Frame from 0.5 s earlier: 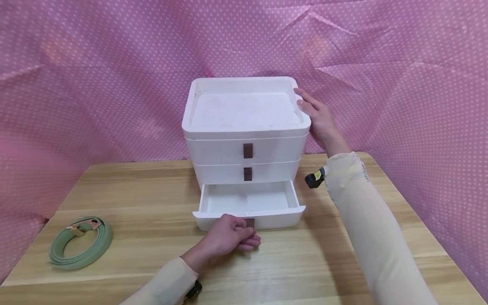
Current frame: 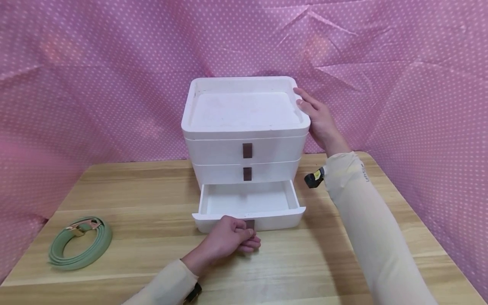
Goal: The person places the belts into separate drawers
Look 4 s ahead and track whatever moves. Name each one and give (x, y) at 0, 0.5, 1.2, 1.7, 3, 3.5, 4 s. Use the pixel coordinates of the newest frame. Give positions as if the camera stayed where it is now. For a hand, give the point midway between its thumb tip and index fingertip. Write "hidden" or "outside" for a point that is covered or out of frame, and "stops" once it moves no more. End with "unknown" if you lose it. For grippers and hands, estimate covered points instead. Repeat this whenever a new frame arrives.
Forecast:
white drawer with brown pull tab: (249, 224) (250, 224) (250, 226) (251, 228) (251, 231) (251, 233) (251, 235)
left hand: (250, 235) (250, 236) (251, 237) (251, 241) (251, 245) stops

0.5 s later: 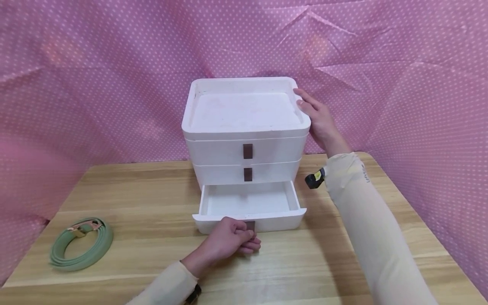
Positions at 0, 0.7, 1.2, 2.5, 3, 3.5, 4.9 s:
white drawer with brown pull tab: (250, 225) (250, 226) (251, 228) (251, 231) (250, 233) (250, 236) (253, 237)
left hand: (250, 236) (251, 237) (250, 241) (250, 245) (250, 246) (249, 249) (240, 253)

